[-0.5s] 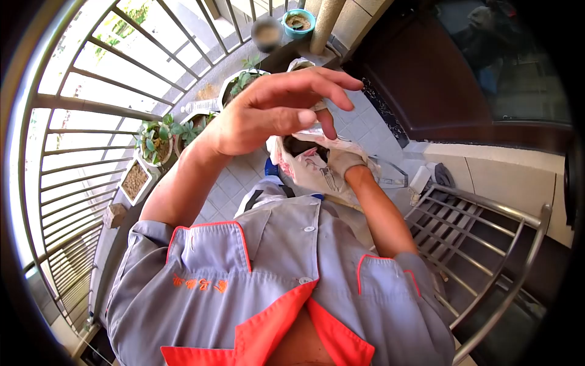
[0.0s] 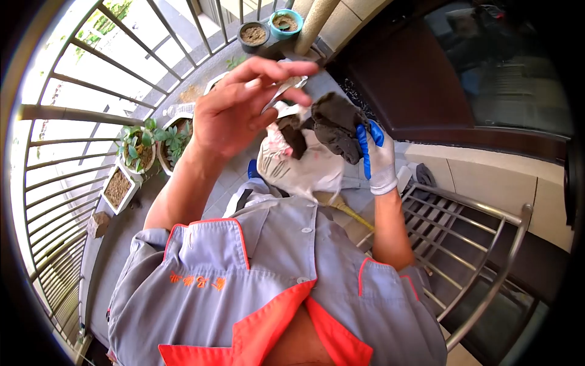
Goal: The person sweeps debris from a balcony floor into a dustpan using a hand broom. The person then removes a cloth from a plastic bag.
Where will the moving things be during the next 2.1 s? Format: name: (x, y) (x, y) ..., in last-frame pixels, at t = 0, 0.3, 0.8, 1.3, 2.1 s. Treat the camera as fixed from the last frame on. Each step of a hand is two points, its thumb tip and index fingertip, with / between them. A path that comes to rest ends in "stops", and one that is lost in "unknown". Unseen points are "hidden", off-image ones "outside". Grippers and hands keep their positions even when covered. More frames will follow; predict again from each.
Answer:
dark gray cloth: (336, 126) (331, 124) (310, 96) (338, 63) (291, 98)
white plastic bag with red print: (298, 167) (272, 143) (245, 110) (252, 117) (252, 117)
left hand: (253, 83)/(283, 72) (263, 76)/(289, 73) (229, 88)/(244, 88) (264, 104)/(275, 79) (269, 87)/(283, 100)
right hand: (360, 126)/(352, 120) (355, 115)/(341, 106) (355, 81)/(341, 78) (386, 24)/(363, 16) (307, 81)/(311, 91)

